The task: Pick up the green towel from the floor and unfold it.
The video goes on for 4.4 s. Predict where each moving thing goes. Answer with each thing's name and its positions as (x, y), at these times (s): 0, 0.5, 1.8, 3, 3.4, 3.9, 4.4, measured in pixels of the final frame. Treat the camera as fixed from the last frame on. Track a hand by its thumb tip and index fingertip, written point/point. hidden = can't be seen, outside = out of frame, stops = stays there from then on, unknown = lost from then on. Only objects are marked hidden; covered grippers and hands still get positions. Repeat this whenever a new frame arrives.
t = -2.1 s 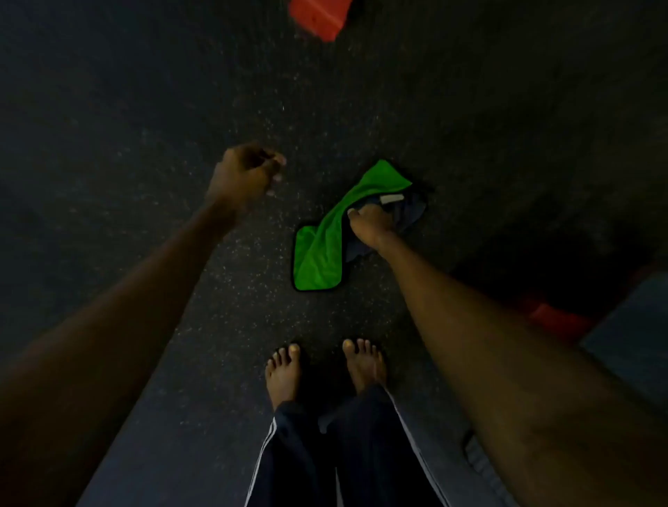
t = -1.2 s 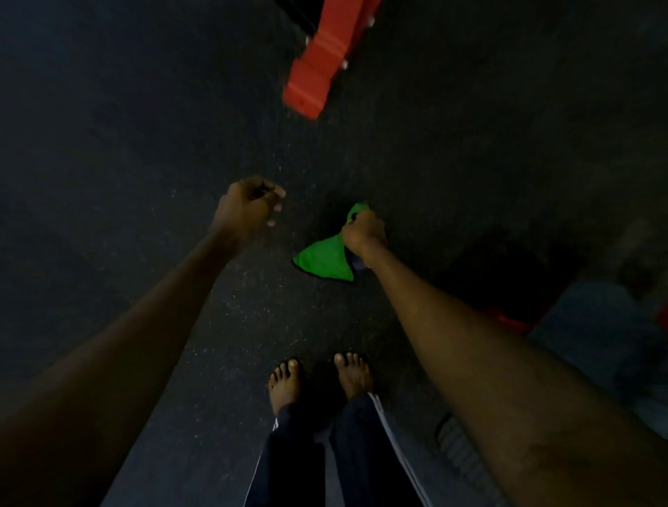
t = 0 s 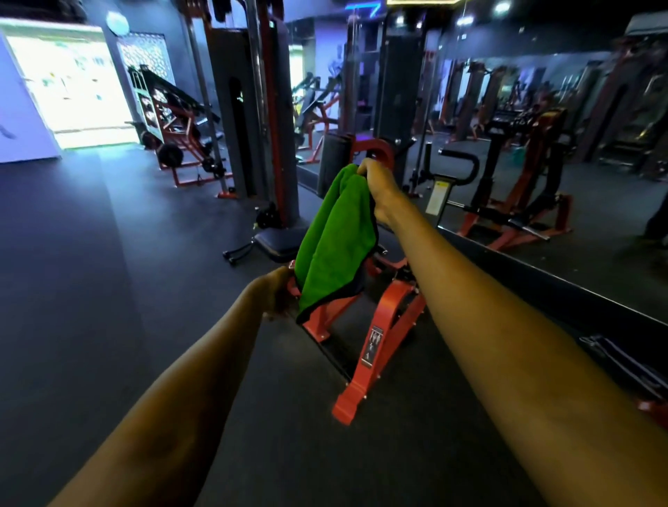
green towel: (336, 238) (352, 249) (342, 225) (344, 250) (334, 260) (344, 244) (358, 236)
left hand: (301, 269)/(309, 290) (296, 243)/(301, 240) (337, 251)/(363, 255) (299, 211)/(286, 222) (292, 195)/(289, 204) (344, 200)/(327, 219) (338, 205)/(341, 195)
right hand: (359, 177)/(362, 178) (371, 170)/(370, 186) (382, 160)/(372, 168) (393, 217)/(400, 221) (378, 234)/(384, 242) (366, 210)/(377, 217) (368, 205)/(377, 205)

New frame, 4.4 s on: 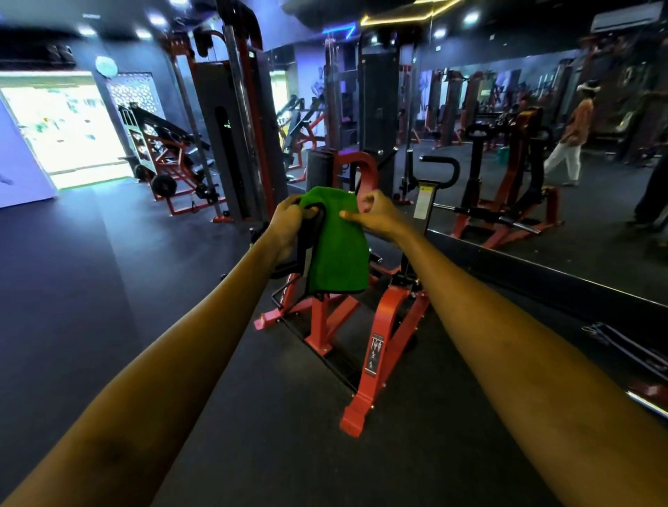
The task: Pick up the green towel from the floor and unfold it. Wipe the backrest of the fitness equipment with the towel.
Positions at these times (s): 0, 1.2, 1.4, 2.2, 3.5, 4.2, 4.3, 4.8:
green towel: (336, 243) (344, 242) (330, 240) (302, 200) (310, 169) (317, 162) stops
left hand: (314, 216)/(316, 206) (272, 242)/(277, 245) (256, 242)/(264, 244) (259, 200)/(261, 202) (309, 151)/(315, 154) (309, 145)/(307, 150) (308, 145)/(305, 149) (312, 149)/(318, 151)
right hand: (342, 214)/(352, 213) (336, 221)/(344, 220) (324, 219)/(332, 218) (299, 187)/(306, 188) (314, 163)/(315, 161) (311, 164)/(316, 152) (311, 160)/(318, 148) (316, 152)/(327, 144)

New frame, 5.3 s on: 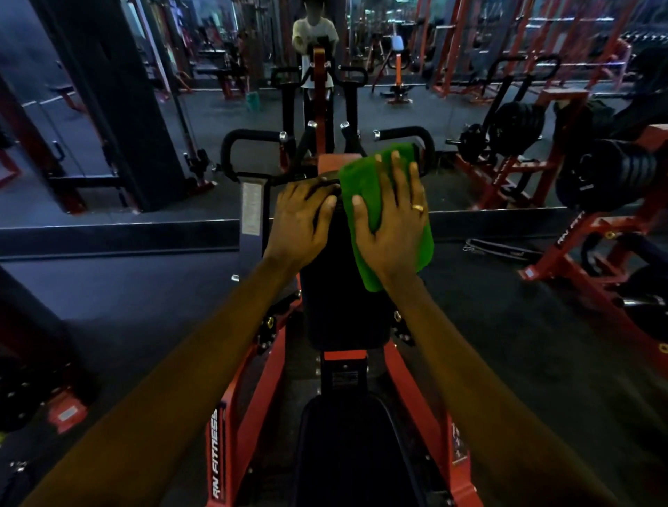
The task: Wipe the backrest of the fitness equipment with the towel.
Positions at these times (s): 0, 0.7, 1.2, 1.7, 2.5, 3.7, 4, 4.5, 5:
green towel: (386, 215) (384, 222) (391, 228) (393, 228) (389, 292) (387, 308) (388, 311) (379, 306) (386, 296)
left hand: (329, 194)/(331, 185) (325, 197)/(327, 186) (356, 214)/(364, 187) (356, 213)/(361, 185) (357, 212)/(366, 184) (361, 217)/(377, 190) (360, 214)/(380, 190) stops
right hand: (360, 196)/(388, 162) (361, 217)/(381, 185) (380, 219)/(410, 189) (384, 216)/(413, 187) (374, 286)/(401, 259) (379, 303)/(406, 279) (362, 320)/(375, 291) (348, 307)/(355, 276) (373, 290)/(401, 264)

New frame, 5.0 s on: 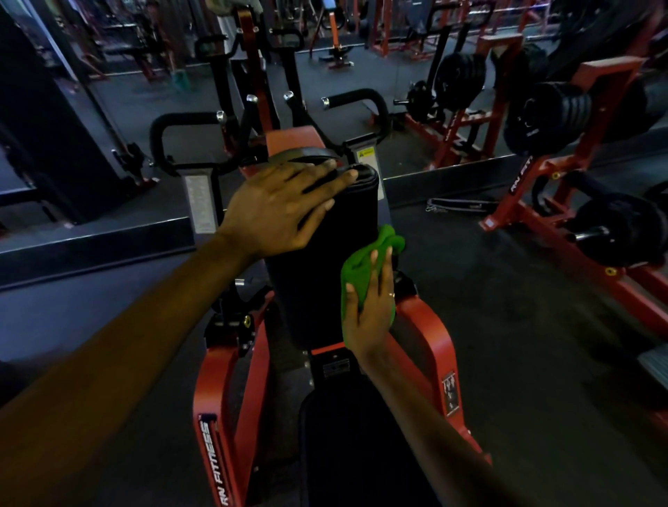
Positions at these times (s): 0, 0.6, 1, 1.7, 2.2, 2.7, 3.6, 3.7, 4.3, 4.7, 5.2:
green towel: (369, 282) (366, 301) (373, 262) (375, 273) (374, 281) (376, 316) (358, 255) (348, 225) (347, 252) (358, 269) (305, 200)
left hand: (326, 194)/(347, 164) (356, 213)/(378, 180) (357, 213)/(375, 180) (356, 211)/(375, 180) (357, 210)/(374, 180) (349, 203)/(370, 170) (262, 226)/(264, 181) (261, 230)/(260, 180) (277, 249)/(247, 213) (283, 264)/(249, 237) (355, 298)/(299, 294)
right hand: (353, 278)/(379, 245) (364, 291)/(385, 268) (367, 246)/(386, 220) (380, 264)/(379, 246) (381, 267)/(377, 252) (361, 324)/(370, 297) (327, 275)/(314, 235) (312, 247)/(301, 202) (331, 278)/(298, 253) (354, 286)/(314, 273) (300, 247)/(253, 227)

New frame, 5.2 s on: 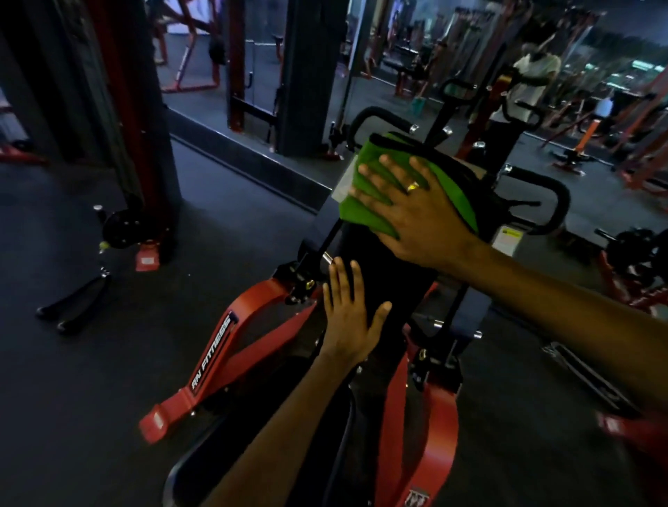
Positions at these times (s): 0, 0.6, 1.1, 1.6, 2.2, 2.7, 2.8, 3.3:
green towel: (407, 193) (400, 198) (417, 190) (414, 190) (389, 218) (379, 220) (394, 205) (364, 244)
left hand: (386, 300)/(350, 262) (383, 312)/(352, 273) (387, 314)/(351, 273) (384, 310)/(351, 272) (379, 315)/(348, 281) (374, 321)/(348, 283) (365, 324)/(346, 286) (361, 346)/(339, 299)
right hand: (377, 224)/(358, 184) (382, 235)/(360, 195) (377, 209)/(370, 163) (374, 218)/(367, 174) (374, 251)/(350, 218) (368, 252)/(348, 223) (375, 242)/(354, 206) (360, 280)/(343, 254)

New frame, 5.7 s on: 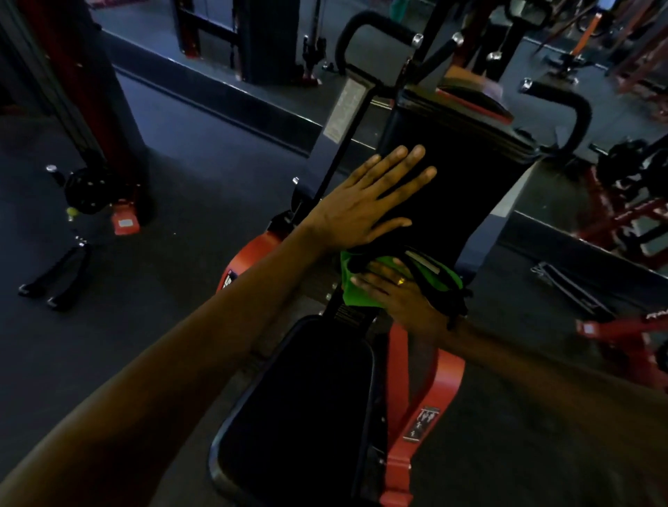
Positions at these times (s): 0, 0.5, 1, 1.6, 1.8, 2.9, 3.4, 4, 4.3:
green towel: hidden hidden (383, 302) (438, 270) (476, 223) (505, 171) (503, 181) (470, 229) (489, 201)

